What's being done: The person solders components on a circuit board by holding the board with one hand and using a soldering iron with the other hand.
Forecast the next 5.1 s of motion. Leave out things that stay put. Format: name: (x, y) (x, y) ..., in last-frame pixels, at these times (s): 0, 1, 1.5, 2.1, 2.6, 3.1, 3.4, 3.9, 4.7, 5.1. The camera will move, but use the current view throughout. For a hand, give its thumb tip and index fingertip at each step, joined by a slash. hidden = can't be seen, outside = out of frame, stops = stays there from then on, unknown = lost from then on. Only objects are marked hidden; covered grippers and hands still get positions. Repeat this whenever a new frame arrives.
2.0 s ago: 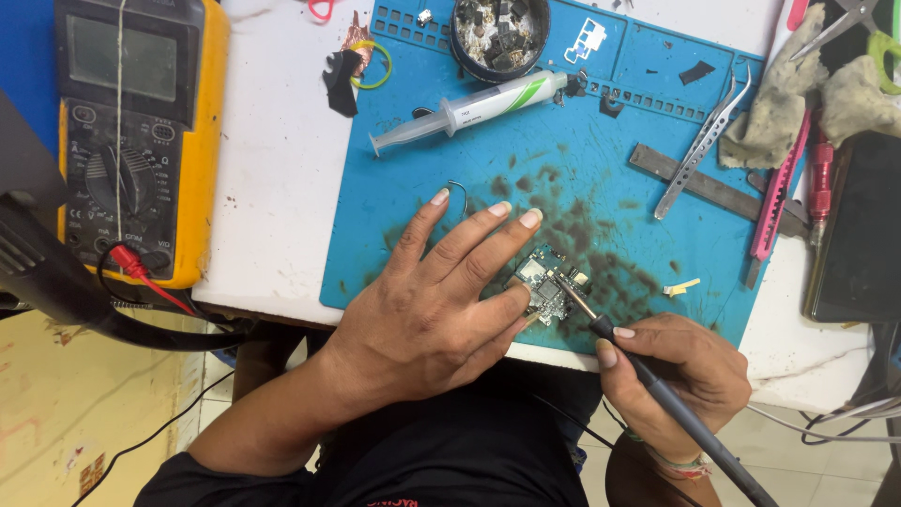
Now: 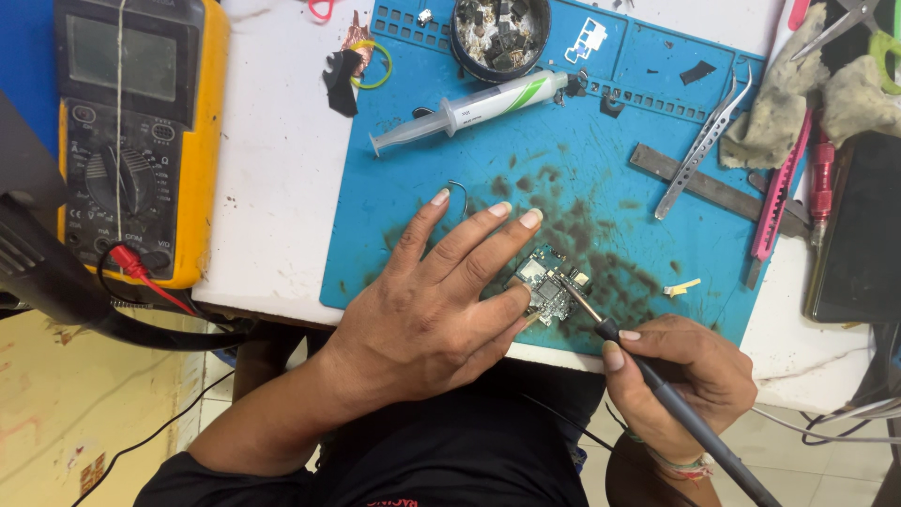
grey-handled soldering iron: (667, 396) (669, 398) (667, 398) (684, 396) (687, 407) (668, 404) stops
left hand: (520, 326)/(519, 291) (520, 327)/(519, 292) (521, 327)/(520, 292) (544, 346)/(504, 264) (502, 331)/(547, 252) (531, 335)/(523, 276) (529, 335)/(521, 288) stops
right hand: (617, 339)/(633, 337) (619, 341)/(638, 339) (615, 341)/(631, 339) (636, 341)/(655, 328) (622, 346)/(642, 336) (603, 346)/(620, 342) stops

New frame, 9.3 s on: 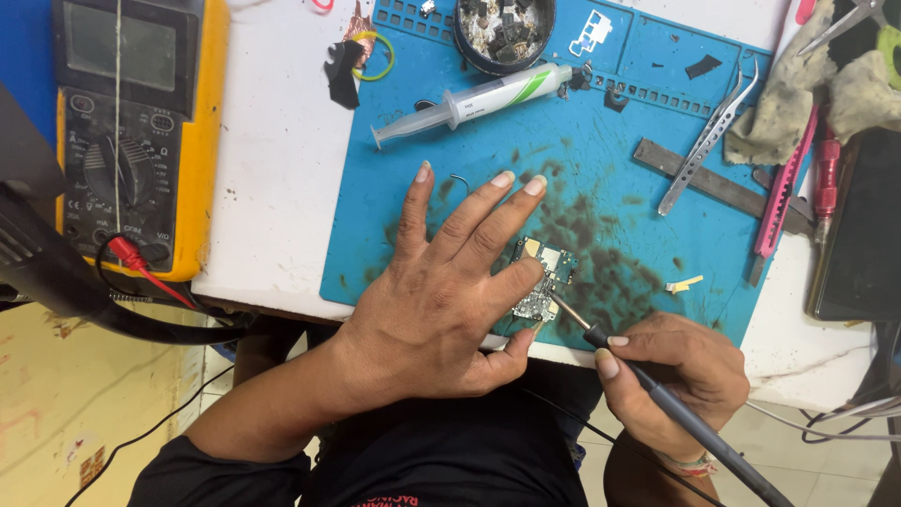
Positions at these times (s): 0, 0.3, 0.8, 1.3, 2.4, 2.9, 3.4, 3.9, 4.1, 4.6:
small green circuit board: (539, 280) (539, 280) (541, 280) (542, 283) (540, 285) (539, 296) (536, 299) (548, 290) stops
grey-handled soldering iron: (669, 403) (668, 402) (684, 394) (681, 384) (696, 396) (690, 391) (675, 402) (664, 398) stops
left hand: (533, 331)/(526, 280) (533, 333)/(527, 279) (535, 331)/(523, 277) (527, 341)/(542, 242) (516, 336)/(551, 231) (523, 347)/(535, 249) (517, 345)/(519, 260) (541, 330)/(516, 263) stops
right hand: (606, 348)/(624, 340) (609, 347)/(624, 341) (635, 341)/(654, 337) (646, 314)/(659, 315) (660, 322)/(661, 328) (654, 321)/(663, 325) (619, 338)/(642, 327) (601, 340)/(623, 332) stops

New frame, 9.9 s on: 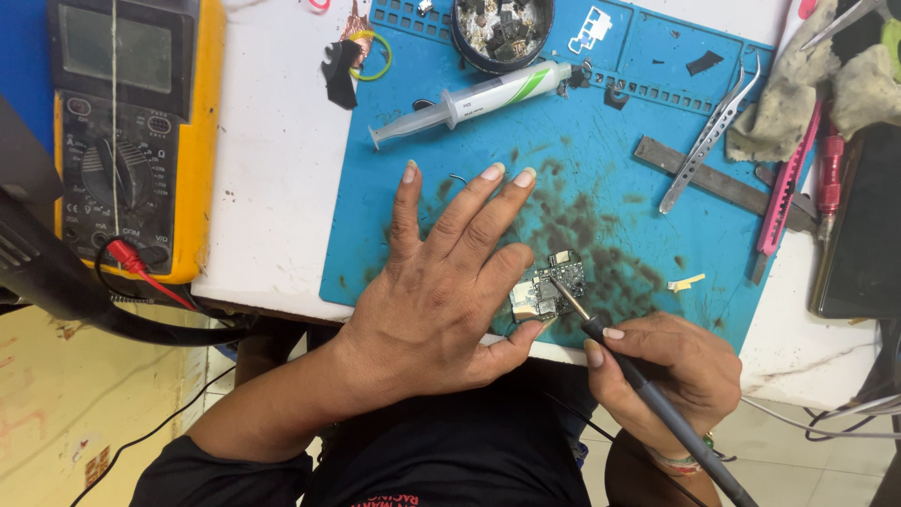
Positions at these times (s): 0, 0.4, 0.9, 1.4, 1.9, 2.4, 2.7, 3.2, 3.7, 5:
grey-handled soldering iron: (650, 394) (649, 395) (666, 394) (677, 398) (684, 409) (669, 404) stops
left hand: (542, 330)/(515, 262) (541, 331)/(515, 263) (539, 330)/(517, 265) (511, 331)/(543, 260) (538, 349)/(527, 286) (541, 337)/(524, 294) stops
right hand: (595, 337)/(615, 331) (593, 339)/(614, 331) (616, 340)/(643, 331) (624, 344)/(647, 336) (630, 352)/(648, 349) (617, 350)/(637, 349) (616, 350)/(638, 350) (616, 351)/(636, 350) (615, 348)/(635, 349) (610, 348)/(629, 345)

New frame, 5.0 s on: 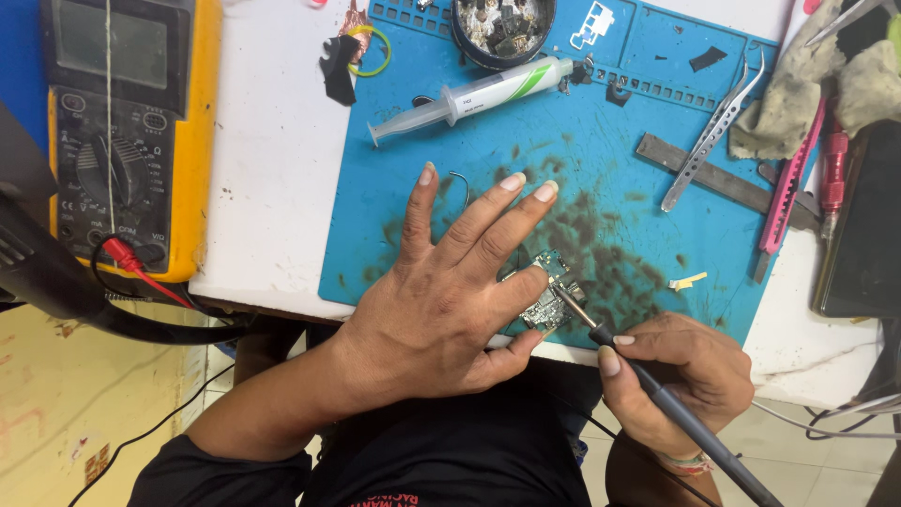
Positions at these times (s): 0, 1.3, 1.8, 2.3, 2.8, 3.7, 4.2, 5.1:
small green circuit board: (545, 292) (546, 291) (546, 293) (523, 285) (540, 290) stops
grey-handled soldering iron: (666, 400) (666, 401) (667, 402) (692, 405) (722, 402) (738, 406) (666, 401) (697, 396)
left hand: (542, 339)/(524, 293) (541, 340)/(525, 293) (541, 340)/(524, 295) (561, 360)/(555, 328) (691, 442)/(662, 414) (685, 502)/(650, 451) (505, 357)/(507, 263) (511, 319)/(560, 230)
right hand: (612, 347)/(631, 344) (613, 346)/(630, 344) (615, 350)/(632, 345) (632, 338)/(649, 337) (663, 324)/(679, 327) (686, 327)/(709, 329) (614, 342)/(633, 337) (648, 327)/(677, 329)

